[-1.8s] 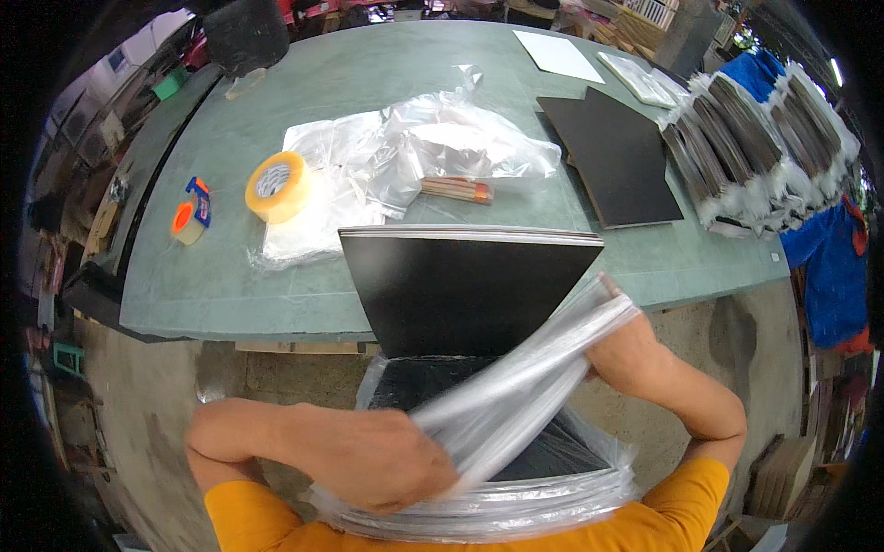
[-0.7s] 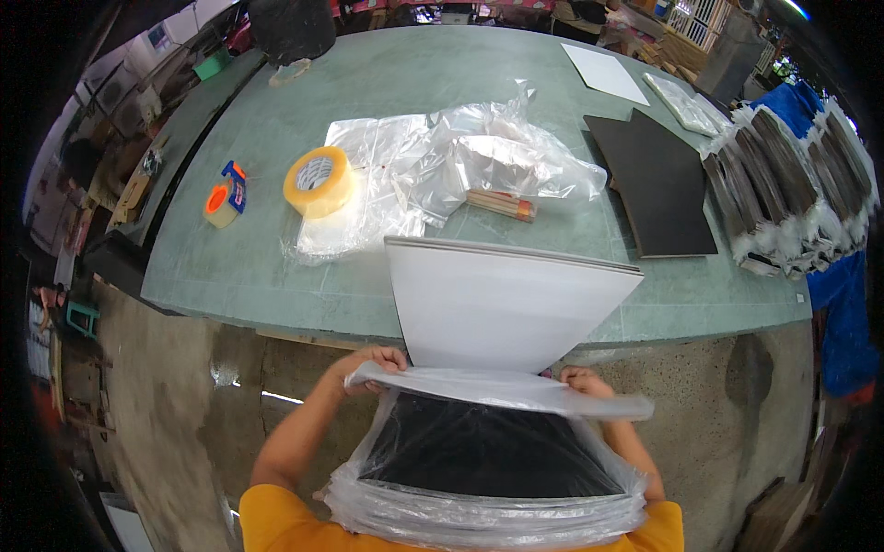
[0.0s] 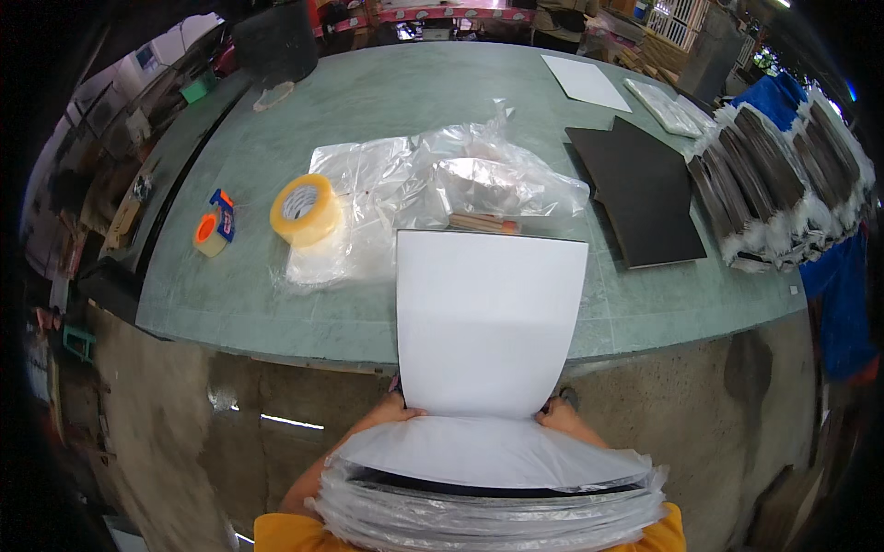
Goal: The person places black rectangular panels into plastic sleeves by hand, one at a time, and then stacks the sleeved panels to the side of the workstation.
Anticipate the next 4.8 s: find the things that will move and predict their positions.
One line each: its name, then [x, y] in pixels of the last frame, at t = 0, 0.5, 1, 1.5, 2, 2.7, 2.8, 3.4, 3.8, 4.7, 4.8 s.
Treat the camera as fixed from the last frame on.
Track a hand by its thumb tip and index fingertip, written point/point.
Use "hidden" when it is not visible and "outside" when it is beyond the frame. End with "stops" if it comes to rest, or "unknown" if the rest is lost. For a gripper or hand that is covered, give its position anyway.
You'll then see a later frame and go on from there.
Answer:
clear plastic sleeve: [481, 453] [488, 462] [494, 440] [480, 478] stops
black and white panel: [481, 453] [487, 463] [493, 442] [482, 477] stops
clear plastic sleeve: [497, 172] [497, 172] [478, 173] [514, 172] [442, 428] [440, 357] [449, 336] [429, 330] [528, 372] [541, 351] [444, 316]
left hand: [424, 414]/[413, 395] [447, 421]/[454, 410] [401, 411]/[406, 403] [545, 256]/[489, 106] [431, 415]/[418, 426] [409, 289]/[415, 294] [410, 287]/[405, 282] [329, 312]/[322, 311] [467, 376]/[471, 370] [401, 395]/[385, 395] [333, 290]/[325, 275]
right hand: [541, 416]/[544, 410] [516, 436]/[511, 422] [526, 163]/[539, 156] [580, 105]/[539, 109] [490, 443]/[457, 396] [500, 362]/[500, 365] [513, 354]/[513, 360] [545, 364]/[545, 372] [542, 341]/[526, 349] [635, 304]/[637, 281] [608, 334]/[609, 299]

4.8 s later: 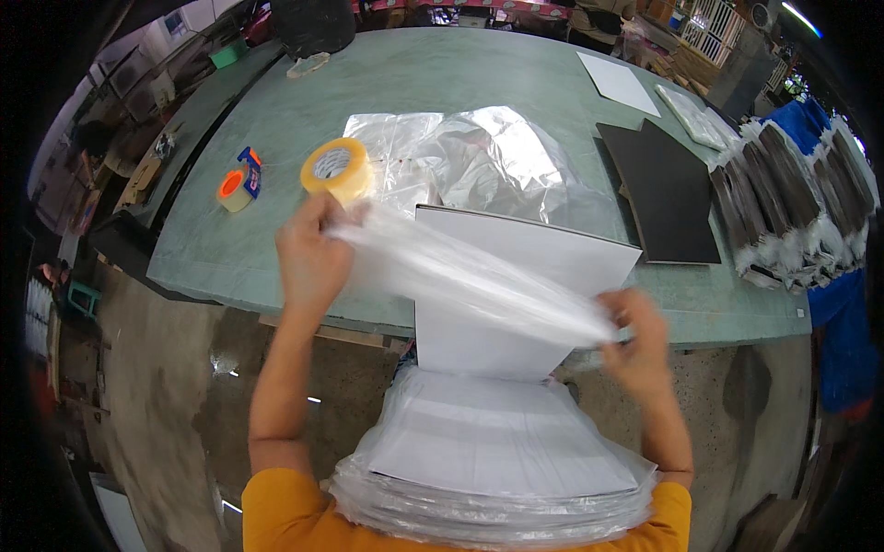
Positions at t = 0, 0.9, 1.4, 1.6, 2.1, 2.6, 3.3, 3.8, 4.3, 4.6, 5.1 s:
clear plastic sleeve: [472, 276] [499, 374] [492, 435] stops
black and white panel: [504, 297] [499, 377] [490, 437] [496, 425] stops
clear plastic sleeve: hidden [504, 169] [504, 169] [504, 169] [524, 180] [508, 163] [478, 316] [481, 308] [502, 323] [498, 345] [505, 348]
left hand: [365, 241]/[358, 226] [403, 357]/[414, 359] [457, 413]/[466, 403] [388, 272]/[400, 269] [531, 163]/[524, 148] [445, 120]/[458, 94] [414, 331]/[423, 320] [455, 322]/[446, 287] [438, 335]/[446, 327] [238, 335]/[241, 333] [531, 346]/[524, 345]
right hand: [626, 310]/[630, 276] [559, 374]/[554, 374] [514, 416]/[500, 404] [551, 401]/[540, 395] [590, 203]/[588, 187] [641, 216]/[641, 187] [543, 350]/[535, 310] [526, 332]/[528, 330] [594, 293]/[584, 296] [631, 310]/[624, 313] [545, 293]/[530, 335]

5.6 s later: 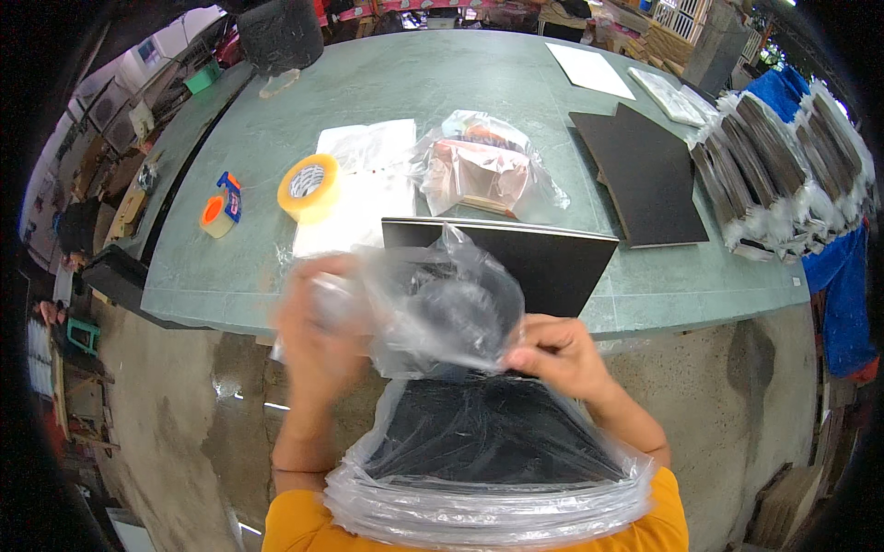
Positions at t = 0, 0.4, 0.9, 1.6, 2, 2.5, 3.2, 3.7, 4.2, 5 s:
clear plastic sleeve: [435, 306] [526, 344] [536, 385] [522, 312] [481, 280] [479, 363] [476, 434] [489, 448] stops
black and white panel: [532, 276] [532, 276] [532, 276] [532, 276] [477, 333] [480, 368] [476, 434] [489, 448] stops
clear plastic sleeve: hidden hidden hidden [302, 353] [343, 365] [330, 379] [357, 376] [493, 316] [483, 302] [491, 303]
left hand: [408, 324]/[391, 292] [479, 321]/[480, 336] [439, 453]/[446, 433] [394, 374]/[386, 367] [361, 267]/[385, 214] [348, 352]/[366, 318] [401, 461]/[419, 460] [498, 314]/[506, 280] [435, 289]/[411, 239] [512, 348]/[505, 293]
right hand: [528, 349]/[525, 353] [522, 371]/[502, 358] [571, 379]/[569, 363] [622, 258]/[627, 246] [618, 283]/[606, 231] [642, 364]/[629, 336] [596, 451]/[552, 448] [474, 372]/[481, 347] [541, 381]/[523, 345] [535, 309]/[519, 315]

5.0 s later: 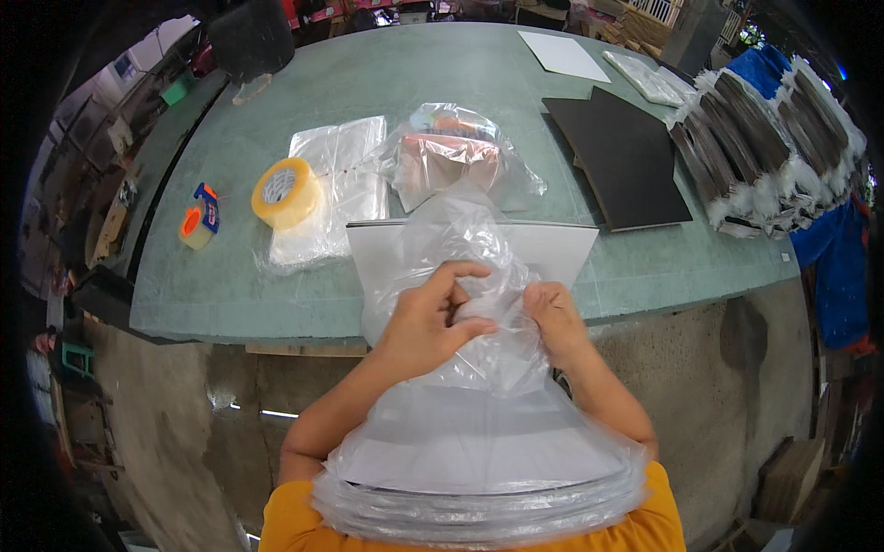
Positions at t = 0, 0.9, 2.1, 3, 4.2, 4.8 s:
clear plastic sleeve: [470, 297] [471, 338] [488, 342] [490, 346] [449, 327] [463, 411]
black and white panel: [532, 255] [532, 255] [532, 255] [532, 255] [453, 336] [464, 412]
clear plastic sleeve: hidden hidden hidden [335, 349] [320, 361] [334, 390]
left hand: [492, 342]/[482, 286] [488, 344]/[481, 337] [473, 355]/[479, 344] [394, 397]/[395, 389] [333, 322]/[343, 284] [374, 377]/[381, 371]
right hand: [514, 301]/[499, 307] [488, 306]/[483, 318] [506, 339]/[494, 320] [574, 344]/[564, 335] [622, 326]/[624, 306] [576, 360]/[557, 365]

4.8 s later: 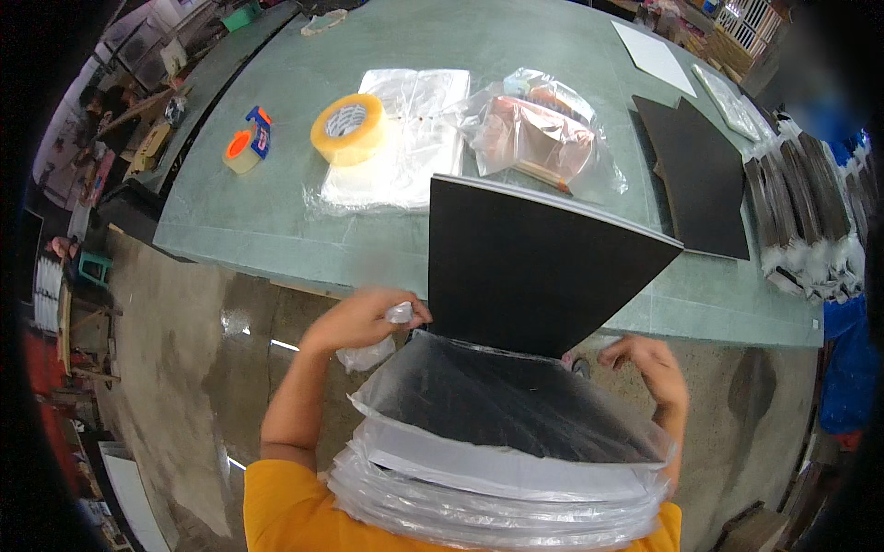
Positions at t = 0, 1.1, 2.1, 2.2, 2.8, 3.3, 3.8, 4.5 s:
clear plastic sleeve: [504, 400] [527, 433] stops
black and white panel: [504, 400] [527, 433] stops
clear plastic sleeve: [370, 348] [552, 316] [561, 347] [563, 325] [543, 347] [612, 344] [629, 426] [500, 249]
clear plastic sleeve: hidden hidden hidden hidden hidden [444, 297] [416, 295] [385, 291]
left hand: [418, 343]/[425, 337] [519, 307]/[526, 233] [522, 322]/[507, 327] [428, 296]/[427, 308] [540, 310]/[528, 311] [575, 371]/[562, 356] [497, 352]/[505, 367] [377, 190]/[368, 168]
right hand: [625, 374]/[603, 373] [583, 327]/[561, 306] [600, 308]/[590, 309] [648, 297]/[636, 300] [605, 287]/[589, 307] [621, 334]/[623, 313] [630, 424]/[591, 425] [653, 310]/[653, 275]

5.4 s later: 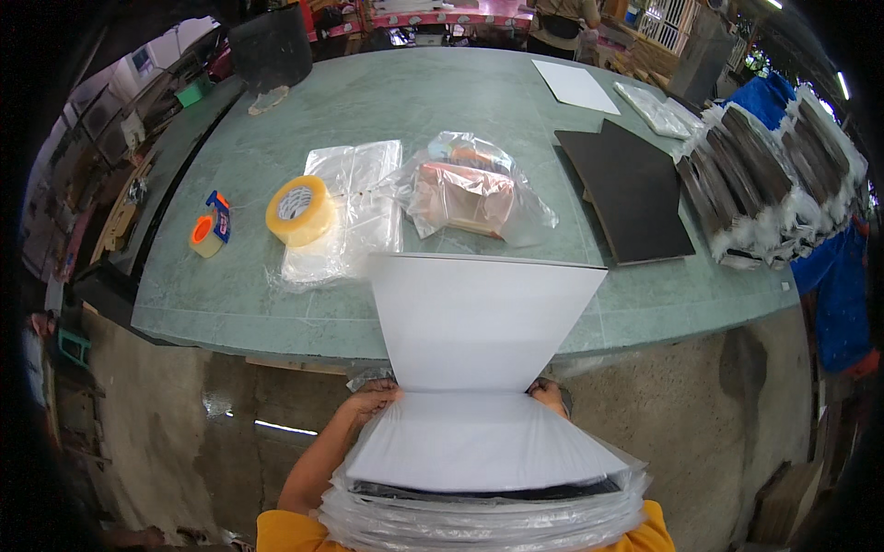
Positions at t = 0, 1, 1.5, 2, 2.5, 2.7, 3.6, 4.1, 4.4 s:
clear plastic sleeve: [477, 442] [493, 458] stops
black and white panel: [477, 442] [493, 458] stops
clear plastic sleeve: [370, 379] [459, 356] [458, 375] [496, 390] [493, 361] [447, 332] [505, 408] [469, 369] [436, 311]
left hand: [401, 392]/[401, 390] [457, 316]/[447, 310] [460, 336]/[456, 330] [483, 359]/[469, 364] [436, 334]/[424, 340] [421, 315]/[411, 312] [442, 474]/[448, 453] [382, 395]/[378, 392] [325, 271]/[318, 233]
right hand: [538, 393]/[535, 390] [504, 404]/[496, 387] [515, 362]/[504, 356] [524, 312]/[515, 334] [552, 309]/[549, 345] [517, 357]/[519, 364] [548, 425]/[539, 404] [573, 379]/[577, 366] [603, 328]/[598, 282]

